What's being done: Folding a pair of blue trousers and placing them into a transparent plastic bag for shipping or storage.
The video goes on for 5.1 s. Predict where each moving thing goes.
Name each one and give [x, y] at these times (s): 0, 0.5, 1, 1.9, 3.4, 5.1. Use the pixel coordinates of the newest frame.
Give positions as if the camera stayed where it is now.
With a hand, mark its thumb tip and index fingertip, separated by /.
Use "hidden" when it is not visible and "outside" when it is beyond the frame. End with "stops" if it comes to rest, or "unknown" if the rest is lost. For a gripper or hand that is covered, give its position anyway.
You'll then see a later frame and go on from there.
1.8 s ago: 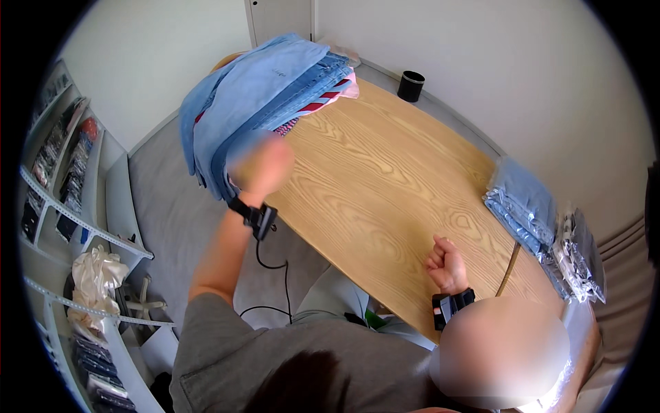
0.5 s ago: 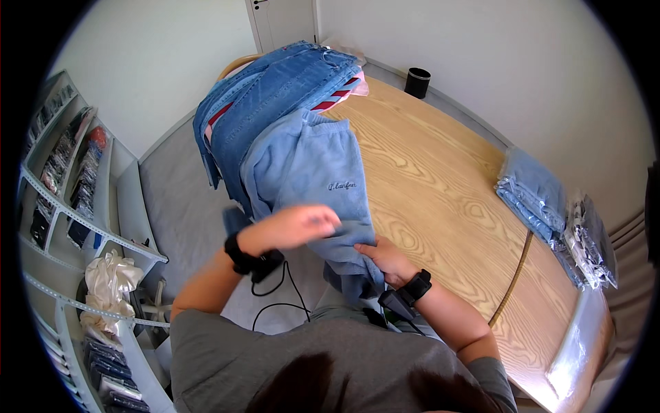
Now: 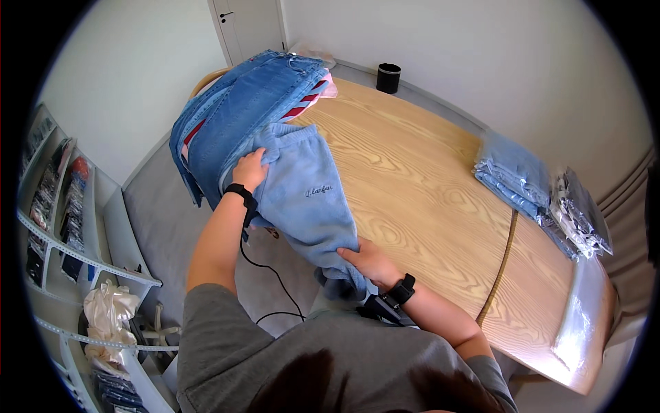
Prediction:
light blue fleece trousers: [301, 191] [254, 193] [219, 242] [230, 222] [135, 217] [215, 242]
left hand: [267, 168]/[261, 149] [183, 164]/[190, 148] [142, 221]/[145, 196] [230, 192]/[232, 194] [92, 177]/[81, 164] unknown
right hand: [338, 249]/[333, 244] [298, 244]/[309, 241] [280, 169]/[274, 163] [246, 195]/[241, 193] [262, 250]/[257, 240] [361, 275]/[355, 262]

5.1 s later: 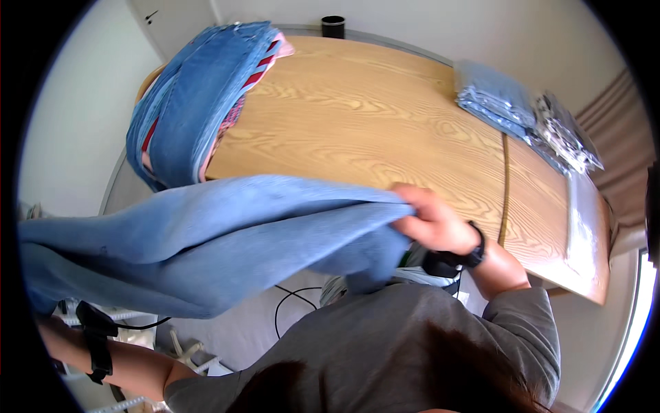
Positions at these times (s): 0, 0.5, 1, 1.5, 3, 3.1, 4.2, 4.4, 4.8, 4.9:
light blue fleece trousers: [222, 243] [445, 183] [428, 185] [434, 189] [445, 186] [443, 187] [425, 176] [421, 177] stops
right hand: [390, 226]/[378, 214] [586, 210]/[588, 202] [548, 196]/[551, 194] [554, 202]/[552, 205] [553, 218]/[549, 228] [552, 218]/[547, 228] [423, 233]/[423, 212] [428, 232]/[426, 209] [441, 232]/[437, 213] [450, 234]/[447, 214]

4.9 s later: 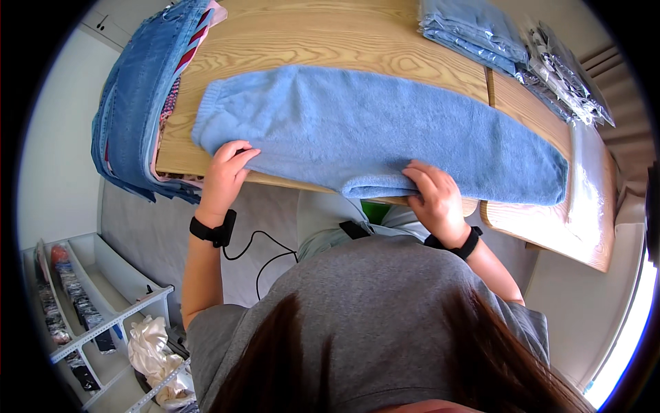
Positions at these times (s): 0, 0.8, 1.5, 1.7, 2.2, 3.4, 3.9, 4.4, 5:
light blue fleece trousers: [369, 130] [376, 123] [419, 133] [419, 134] [417, 134] [363, 122] [352, 121] [341, 123] [347, 121]
left hand: [246, 168]/[254, 151] [288, 142]/[295, 128] [352, 163]/[357, 141] [354, 163]/[358, 138] [358, 168]/[360, 141] [360, 169]/[367, 139] [361, 170]/[365, 143] [193, 145]/[184, 145] [193, 124]/[186, 117]
right hand: [416, 195]/[408, 172] [432, 146]/[436, 148] [539, 170]/[554, 162] [550, 183]/[562, 189] [560, 181]/[556, 178] [411, 156]/[406, 119] [394, 160]/[389, 122] [380, 163]/[377, 129] [380, 161]/[378, 128]

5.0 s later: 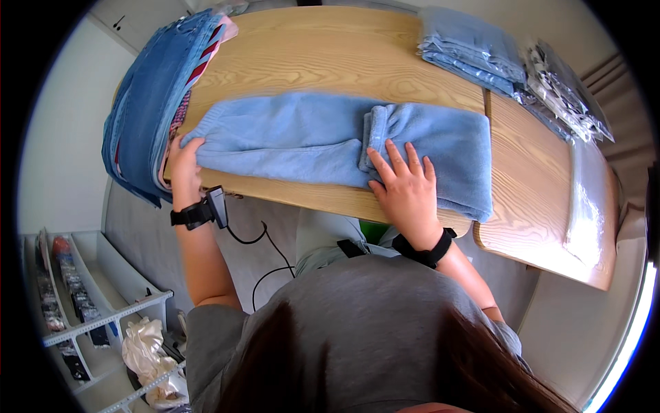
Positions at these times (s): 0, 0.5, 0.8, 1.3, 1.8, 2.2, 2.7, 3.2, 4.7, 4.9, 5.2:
light blue fleece trousers: [345, 142] [445, 152] [430, 154] [420, 149] [424, 144] [415, 145] [412, 143] [412, 146] [425, 149] [421, 150] [419, 156]
left hand: [202, 138]/[195, 130] [464, 72]/[478, 38] [428, 155]/[442, 99] [411, 194]/[421, 150] [398, 159]/[406, 140] [395, 167]/[408, 147] [380, 165]/[401, 144] [380, 181]/[411, 164] [399, 177]/[425, 146] [378, 190]/[419, 152] [382, 205]/[416, 163]
right hand: [375, 182]/[373, 150] [370, 177]/[375, 149] [374, 173]/[375, 148] [375, 183]/[379, 153] [371, 186]/[385, 164] [442, 189]/[449, 164] [465, 175]/[462, 153] [467, 178]/[461, 157] [440, 182]/[453, 140] [442, 187]/[461, 140] [440, 194]/[458, 148]

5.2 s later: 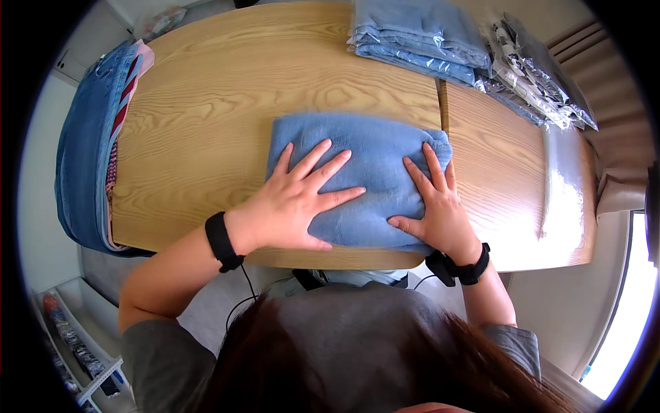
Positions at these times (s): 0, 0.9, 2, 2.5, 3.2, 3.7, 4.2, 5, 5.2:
light blue fleece trousers: [361, 181] [368, 170] [368, 170] [368, 170] [364, 163] [421, 172] [428, 181] [276, 191] [301, 169]
transparent plastic bag: [563, 188] [567, 194] [603, 226] [300, 161] [196, 146] [191, 200] stops
left hand: [324, 245]/[357, 194] [317, 236]/[348, 179] [332, 232]/[344, 153] [222, 161]/[231, 133] [162, 150]/[159, 129] [211, 215]/[206, 185] [366, 222]/[363, 179] [215, 254]/[198, 219] [269, 248]/[217, 202]
right hand: [391, 220]/[408, 163] [548, 186]/[551, 185] [544, 196]/[535, 198] [255, 263]/[255, 257] [437, 195]/[438, 202] [493, 209]/[478, 195] [497, 230]/[482, 203] [349, 211]/[338, 174] [344, 213]/[359, 162]

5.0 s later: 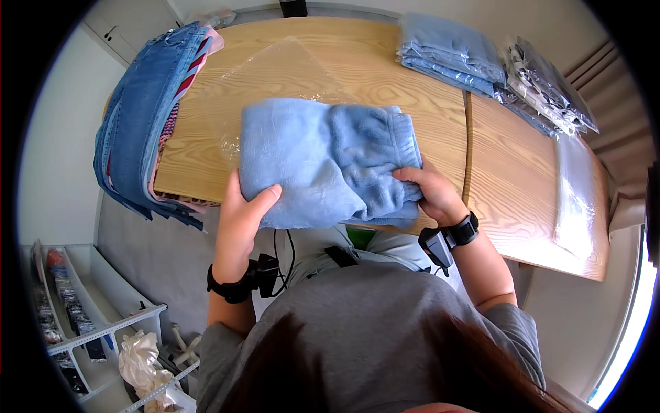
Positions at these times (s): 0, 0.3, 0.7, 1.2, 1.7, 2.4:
light blue fleece trousers: [328, 163] [354, 145] [386, 127] [404, 115] [393, 118] [470, 130]
transparent plastic bag: [273, 93] [273, 93] [273, 93] [273, 93] [273, 93] [284, 125]
left hand: [276, 186]/[262, 162] [330, 181]/[297, 135] [366, 161]/[337, 112] [405, 177]/[378, 111] [408, 188]/[422, 163] [286, 201]/[288, 180]
right hand: [394, 173]/[385, 150] [390, 171]/[403, 140] [405, 169]/[435, 121] [412, 165]/[411, 141] [420, 159]/[414, 139] [488, 190]/[500, 151]

